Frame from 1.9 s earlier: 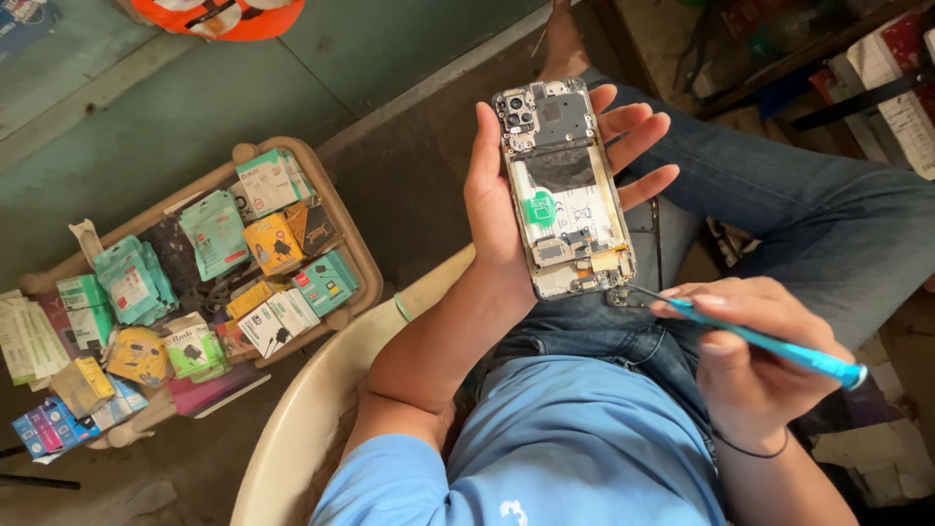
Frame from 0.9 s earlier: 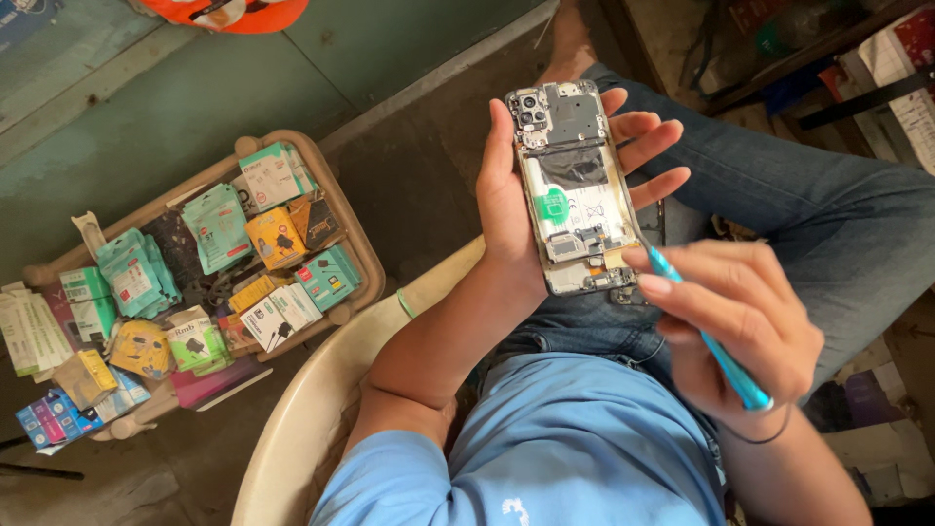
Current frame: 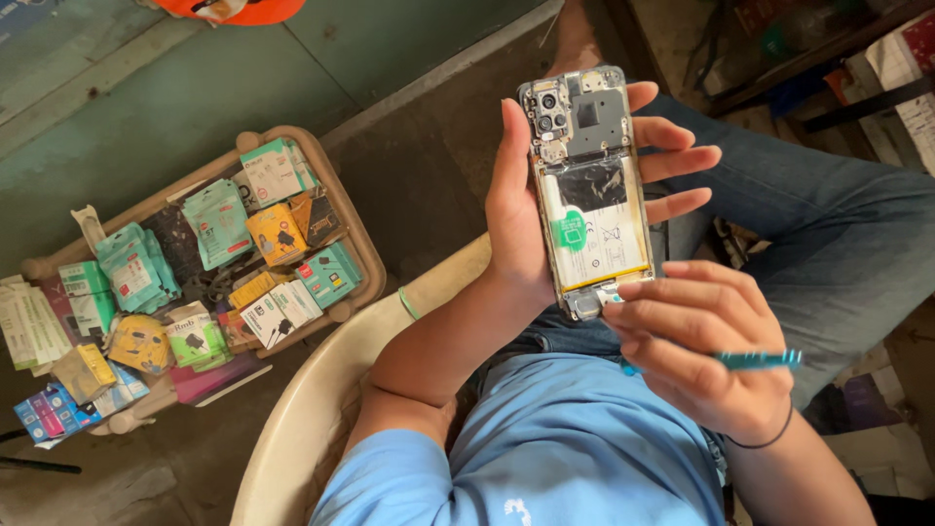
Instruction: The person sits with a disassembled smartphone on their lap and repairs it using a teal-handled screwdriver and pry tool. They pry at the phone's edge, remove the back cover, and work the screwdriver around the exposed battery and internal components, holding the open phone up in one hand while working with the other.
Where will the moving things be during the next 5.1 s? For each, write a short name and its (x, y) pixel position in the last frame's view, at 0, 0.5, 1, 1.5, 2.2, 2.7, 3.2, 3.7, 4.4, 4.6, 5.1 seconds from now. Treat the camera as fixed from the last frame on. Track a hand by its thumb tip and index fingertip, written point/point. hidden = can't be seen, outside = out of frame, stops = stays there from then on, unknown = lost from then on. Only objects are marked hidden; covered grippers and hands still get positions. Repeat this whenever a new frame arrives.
opened smartphone: (589, 193) (596, 202) (594, 197) (593, 194) (593, 198) (588, 200) (590, 200) (585, 195) (560, 190) stops
teal-handled screwdriver: (723, 361) (715, 429) (721, 262) (799, 321) (726, 351) (838, 349) (731, 386) (820, 372) (732, 390) (732, 378) (753, 349)
motherboard cover plate with black film: (580, 130) (592, 141) (593, 130) (585, 129) (591, 134) (584, 133) (587, 132) (579, 127) (541, 126) stops
left hand: (499, 103)/(631, 114) (501, 117)/(655, 121) (510, 103)/(657, 117) (507, 103)/(635, 117) (511, 108)/(648, 127) (505, 107)/(644, 124) (507, 100)/(650, 123) (493, 100)/(641, 111) (452, 117)/(598, 101) (448, 116)/(593, 101) (456, 110)/(601, 96)
right hand: (610, 326)/(640, 329) (616, 364)/(627, 373) (631, 265)/(644, 253) (885, 363)/(757, 284) (673, 327)/(679, 310) (835, 353)/(787, 316) (637, 322)/(683, 301) (839, 395)/(755, 320) (689, 336)/(704, 335) (693, 343)/(699, 341) (727, 343)/(721, 324)

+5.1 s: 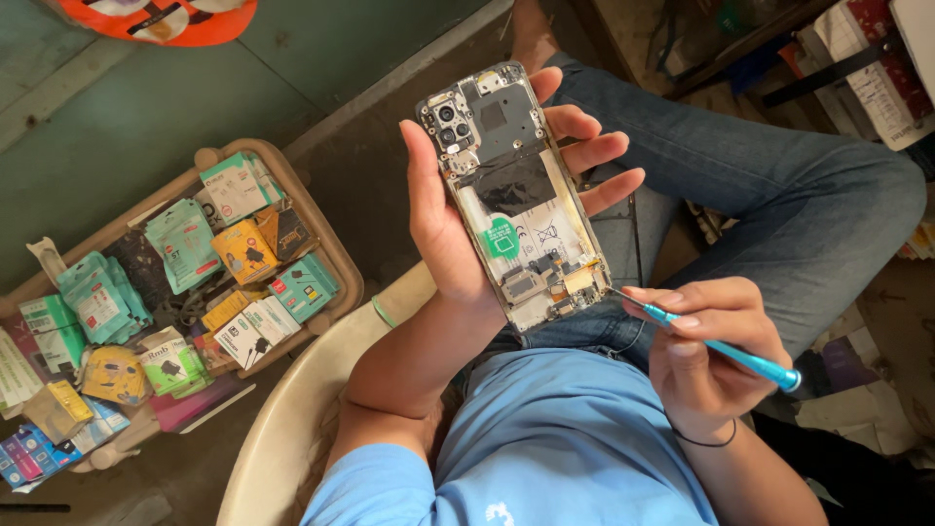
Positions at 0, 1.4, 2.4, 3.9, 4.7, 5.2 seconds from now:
teal-handled screwdriver: (713, 342) (714, 359) (728, 339) (737, 351) (736, 366) (722, 358)
right hand: (688, 337)/(681, 319) (685, 339)/(684, 319) (704, 327)/(698, 304) (715, 355)/(714, 324) (717, 382)/(695, 347) (755, 397)/(687, 340)

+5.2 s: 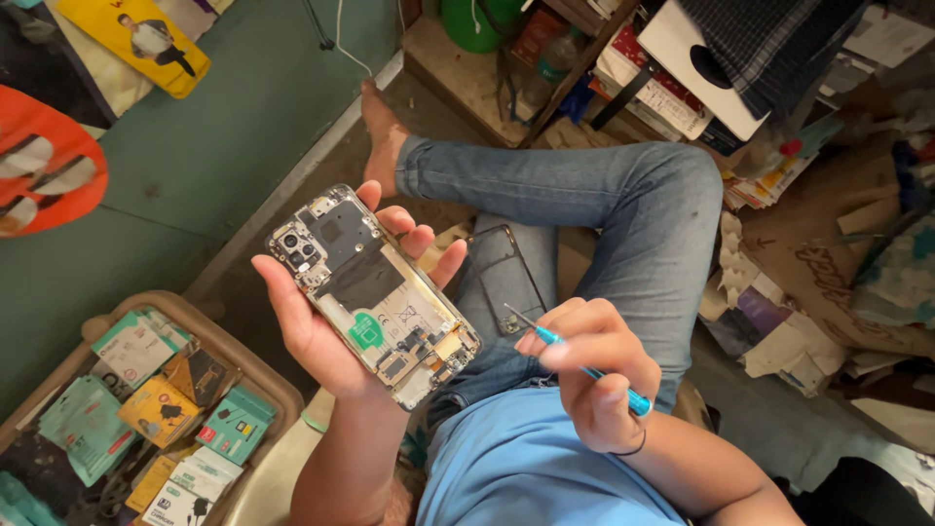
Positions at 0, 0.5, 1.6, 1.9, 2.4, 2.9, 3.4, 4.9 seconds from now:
opened smartphone: (374, 297) (378, 295) (378, 297) (379, 296) (380, 297) (375, 301) (368, 315) (378, 310)
teal-handled screwdriver: (587, 365) (604, 353) (571, 397) (559, 404) (560, 393) (581, 378) (585, 399) (598, 385)
motherboard cover plate with black film: (333, 248) (336, 245) (334, 250) (335, 249) (335, 250) (327, 253) (321, 270) (336, 263)
left hand: (250, 259)/(368, 196) (251, 257)/(365, 197) (250, 272)/(365, 209) (252, 269)/(365, 200) (251, 270)/(365, 201) (239, 283)/(363, 212) (221, 313)/(363, 223) (241, 309)/(380, 222)
right hand: (621, 391)/(558, 359) (611, 367)/(592, 317) (548, 370)/(537, 362) (533, 377)/(536, 368) (541, 384)/(542, 360) (569, 375)/(563, 350) (571, 391)/(562, 367) (577, 377)/(569, 364)

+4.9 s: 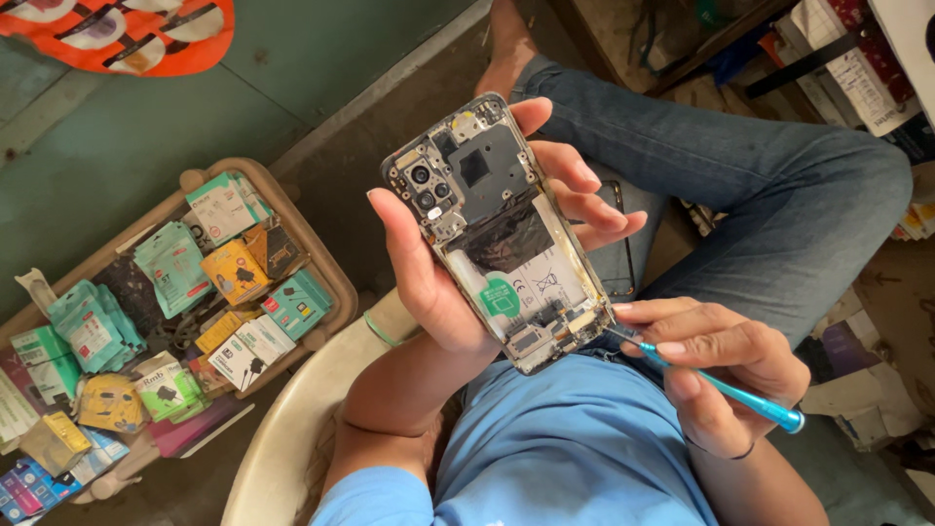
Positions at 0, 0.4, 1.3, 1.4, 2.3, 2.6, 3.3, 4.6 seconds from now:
teal-handled screwdriver: (710, 381) (709, 377) (760, 361) (750, 345) (695, 373) (674, 381) (678, 380) (690, 381)
left hand: (359, 194)/(527, 136) (361, 192)/(526, 135) (369, 173)/(520, 127) (370, 171)/(518, 128) (377, 176)/(524, 131) (376, 185)/(520, 131) (375, 198)/(513, 138) (379, 216)/(518, 146)
right hand: (687, 366)/(679, 349) (694, 364)/(682, 346) (775, 392)/(751, 323) (757, 399)/(729, 320) (593, 315)/(635, 334) (597, 312)/(627, 339) (608, 311)/(632, 347) (617, 318)/(643, 344)

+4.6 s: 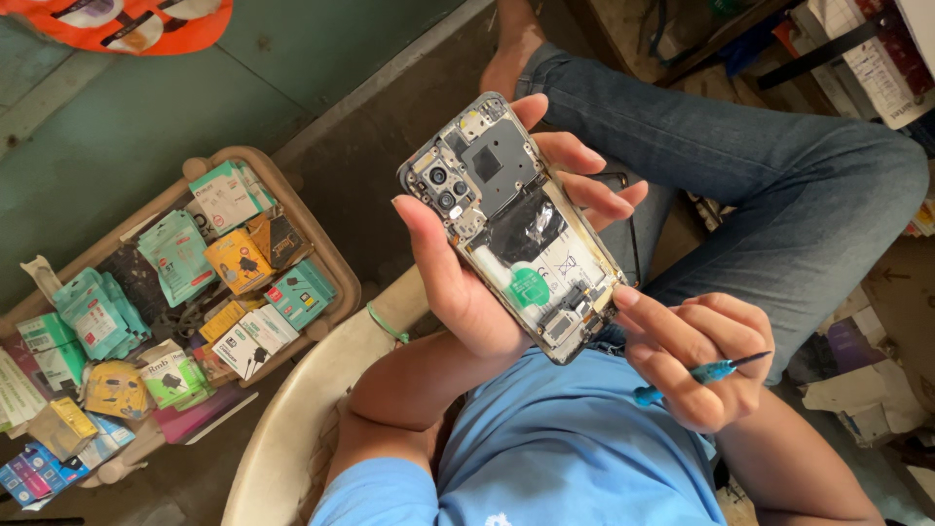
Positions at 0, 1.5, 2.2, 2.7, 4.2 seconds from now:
opened smartphone: (513, 228) (517, 226) (528, 231) (534, 227) (591, 245)
teal-handled screwdriver: (698, 377) (694, 378) (709, 390) (723, 402) (690, 292)
motherboard cover plate with black film: (478, 172) (483, 164) (498, 164) (503, 159) (593, 179)
left hand: (384, 204)/(527, 134) (393, 186)/(532, 131) (406, 172)/(548, 130) (410, 167)/(564, 129) (505, 159)/(664, 164)
right hand: (625, 312)/(651, 338) (635, 300)/(668, 353) (641, 310)/(684, 367) (639, 328)/(687, 378) (638, 257)/(669, 274)

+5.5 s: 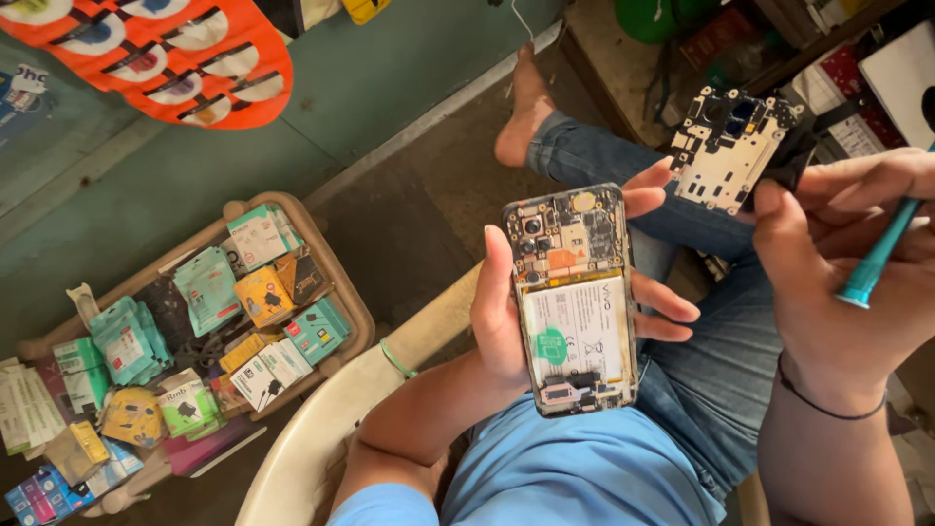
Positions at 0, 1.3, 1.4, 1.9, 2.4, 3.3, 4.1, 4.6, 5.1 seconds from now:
opened smartphone: (573, 300) (562, 315) (564, 315) (566, 317) (569, 319) (571, 323) stops
teal-handled screwdriver: (891, 237) (700, 399) (699, 399) (704, 408) (704, 403) (704, 407) (702, 408) (681, 408) (700, 409)
motherboard cover plate with black film: (738, 150) (687, 225) stops
left hand: (481, 221)/(645, 199) (458, 252)/(631, 229) (465, 256)/(626, 236) (476, 267)/(630, 225) (480, 268)/(626, 234) (481, 274)/(619, 241) (483, 279)/(622, 239) (487, 282)/(613, 241) (489, 271)/(629, 237)
right hand: (776, 212)/(836, 209) (665, 384)/(716, 357) (662, 380)/(708, 357) (662, 358)/(703, 354) (660, 360)/(701, 351) (660, 364)/(702, 354) (659, 368)/(699, 358) (641, 361)/(680, 364) (665, 368)/(697, 360)

